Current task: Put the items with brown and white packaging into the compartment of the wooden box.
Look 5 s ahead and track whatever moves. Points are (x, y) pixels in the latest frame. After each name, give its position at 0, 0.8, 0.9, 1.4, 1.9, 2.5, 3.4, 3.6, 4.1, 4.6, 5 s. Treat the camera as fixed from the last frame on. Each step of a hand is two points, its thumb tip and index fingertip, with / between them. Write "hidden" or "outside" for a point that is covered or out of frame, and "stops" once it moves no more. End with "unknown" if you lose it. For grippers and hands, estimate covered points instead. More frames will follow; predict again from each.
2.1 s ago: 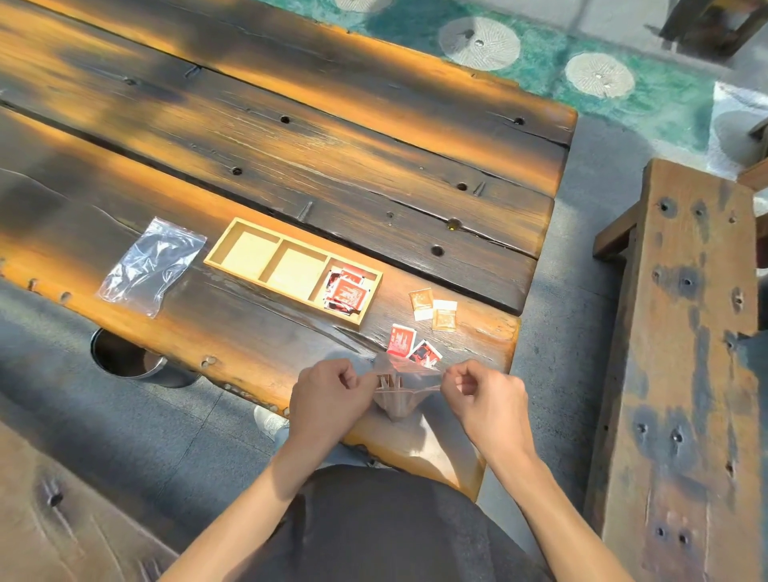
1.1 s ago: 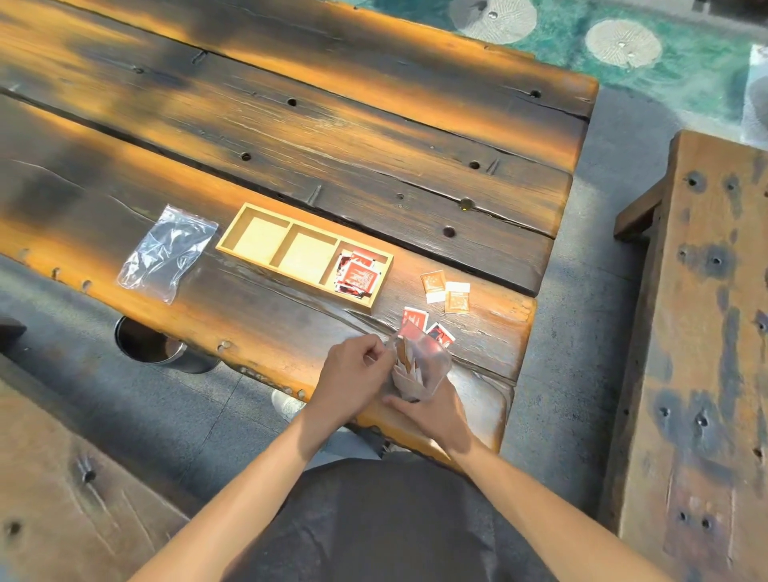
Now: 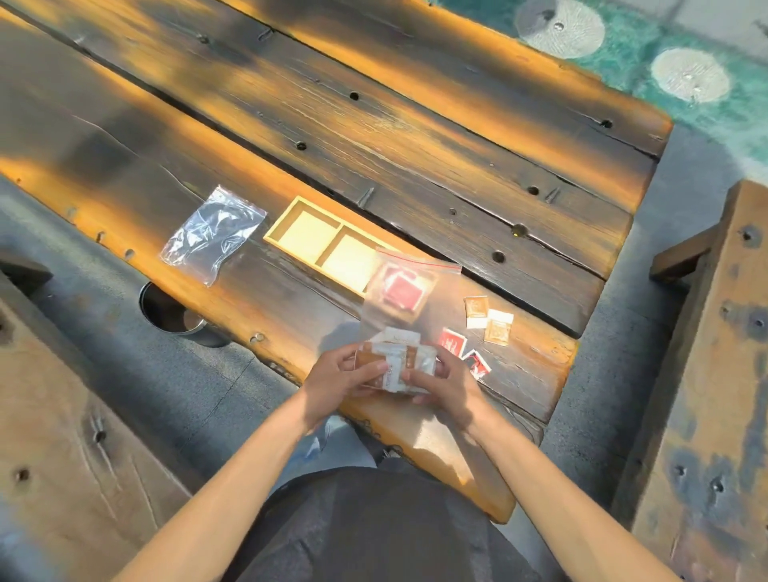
clear zip plastic bag: (404, 318) (343, 276) (341, 273) (342, 263) (339, 243) (330, 241) (335, 251) (331, 255) (319, 267) (324, 280) (334, 276)
bunch of brown and white packets: (395, 361) (349, 321) (346, 316) (352, 279) (351, 264) (349, 257) (356, 256) stops
left hand: (386, 367)/(388, 352) (326, 298)/(328, 304) (322, 295)/(323, 300) (315, 270)/(320, 277) (315, 243)/(320, 252) (310, 235)/(312, 240) (307, 228)/(318, 246) (306, 241)/(318, 251) (303, 238)/(319, 249) (313, 251)/(325, 254) (318, 251)/(328, 253)
right hand: (399, 379)/(406, 352) (335, 302)/(337, 304) (332, 299)/(336, 297) (325, 284)/(329, 284) (328, 263)/(330, 274) (325, 254)/(327, 248) (305, 251)/(312, 247) (302, 256)/(309, 253) (303, 278)/(305, 266) (308, 300)/(310, 284) (347, 248)/(335, 268)

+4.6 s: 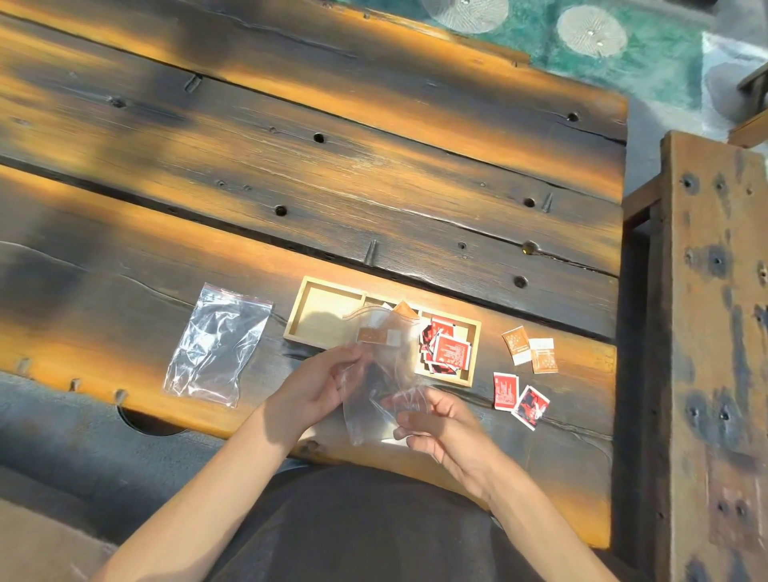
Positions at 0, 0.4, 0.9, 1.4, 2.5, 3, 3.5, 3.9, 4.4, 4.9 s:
clear zip plastic bag: (382, 378) (391, 371) (378, 383) (363, 376) (236, 339) (234, 325) (225, 341) stops
red sachet: (505, 391) (505, 391) (505, 391) (505, 391) (505, 391) (505, 391) (505, 391) (529, 395) (513, 405) (505, 412)
left hand: (364, 353)/(370, 346) (372, 353)/(377, 347) (361, 354)/(364, 351) (349, 384)/(347, 369) (184, 358)/(180, 364) (232, 320)/(221, 322) (438, 306)/(430, 299) (525, 407)/(527, 388) (514, 400)/(508, 381) (506, 407)/(495, 413)
right hand: (392, 423)/(387, 403) (424, 359)/(394, 366) (401, 362)/(392, 357) (389, 348)/(377, 329) (281, 302)/(279, 312) (360, 271)/(358, 268) (549, 338)/(547, 335) (540, 410)/(550, 389) (535, 422)/(549, 400) (546, 425)/(550, 407)

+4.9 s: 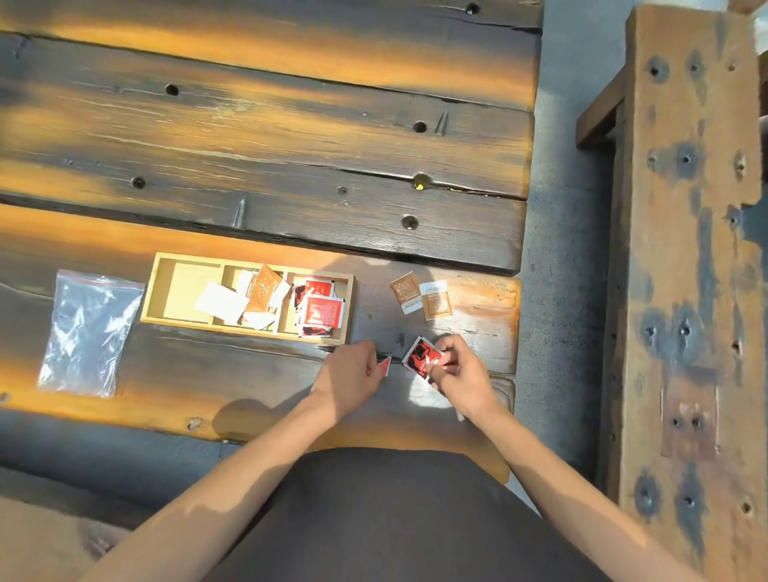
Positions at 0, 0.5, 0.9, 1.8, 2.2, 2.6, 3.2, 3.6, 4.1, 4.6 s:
red sachet: (383, 367) (298, 307) (310, 313) (297, 310) (306, 308) (302, 302) (307, 297) stops
red and black sachet: (424, 358) (387, 344) (336, 319) (308, 301) (316, 304) (323, 297) (330, 297) stops
left hand: (381, 362)/(369, 370) (286, 314)/(287, 322) (283, 313)/(277, 326) (288, 315)/(286, 297) (306, 319)/(304, 295) (309, 329)/(309, 294) (310, 320)/(318, 295) (315, 331)/(320, 299) (304, 320)/(318, 299) (308, 325)/(313, 296)
right hand: (436, 373)/(432, 355) (394, 353)/(395, 337) (346, 323)/(350, 302) (299, 295)/(315, 280) (327, 315)/(315, 293) (328, 323)/(325, 300) (333, 322)/(326, 307) (328, 331)/(325, 304) (320, 327)/(325, 298) (331, 319)/(322, 303)

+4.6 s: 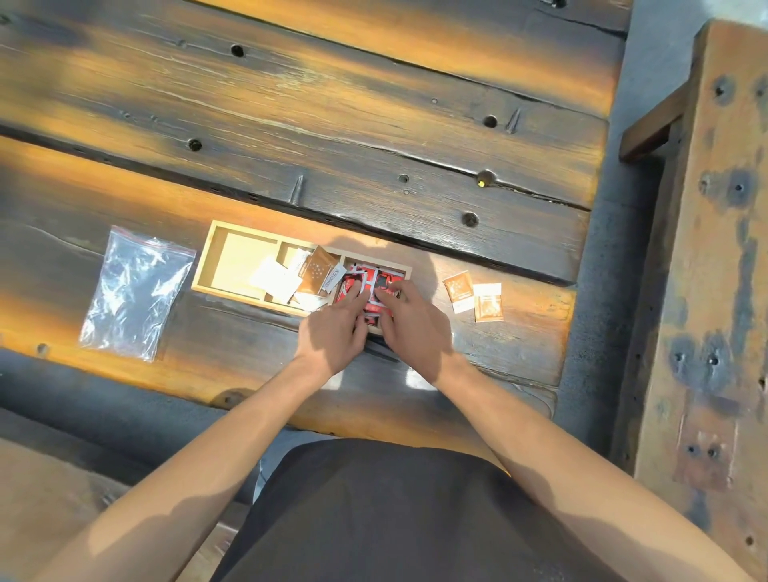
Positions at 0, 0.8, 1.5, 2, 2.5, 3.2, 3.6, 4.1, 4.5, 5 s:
brown and white packet: (460, 292) (460, 292) (464, 288) (460, 294) (380, 311) (307, 279) (296, 286) (301, 262) stops
brown and white packet: (488, 302) (490, 301) (482, 306) (481, 314) (401, 326) (312, 286) (306, 293) stops
left hand: (363, 313)/(368, 284) (442, 310)/(443, 298) (462, 295)/(463, 272) (464, 303)/(471, 298) (390, 331)/(390, 317) (259, 278)/(253, 259) (273, 271)/(270, 270) (279, 301)/(285, 305) (292, 289)/(301, 260) (288, 300)/(304, 272)
right hand: (387, 311)/(378, 293) (490, 306)/(496, 299) (481, 308)/(502, 293) (485, 318)/(479, 307) (391, 346)/(389, 320) (312, 285)/(318, 277) (300, 298)/(299, 286) (323, 284)/(321, 263) (328, 280)/(333, 262) (330, 293)/(329, 271)

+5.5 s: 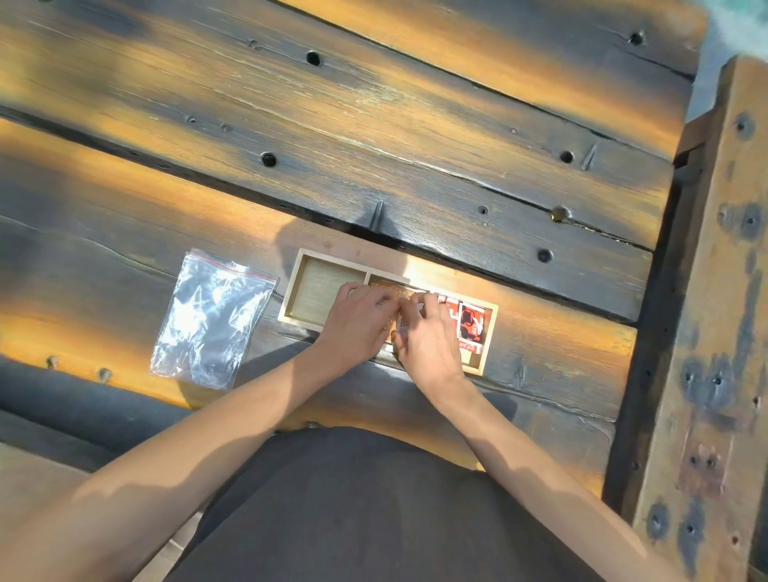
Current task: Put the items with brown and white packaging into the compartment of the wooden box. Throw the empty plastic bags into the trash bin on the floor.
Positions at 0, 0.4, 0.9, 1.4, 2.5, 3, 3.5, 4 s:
clear zip plastic bag: (212, 318) (212, 318) (219, 303) (233, 315) (179, 461) (131, 438) (157, 383) (163, 378)
empty clear zip plastic bag: (210, 318) (210, 318) (217, 303) (231, 316) (176, 465) (129, 441) (156, 384) (163, 379)
left hand: (384, 325)/(398, 304) (374, 335)/(392, 311) (229, 319)/(188, 273) (202, 353)/(178, 344) (162, 525)/(170, 527) (115, 487)/(104, 483) (138, 410)/(137, 408) (131, 399)/(139, 401)
right hand: (407, 337)/(406, 308) (403, 337)/(409, 300) (302, 345)/(299, 333) (241, 359)/(245, 373) (204, 492)/(216, 459) (142, 442)/(133, 438) (165, 392)/(158, 389) (172, 382)/(170, 384)

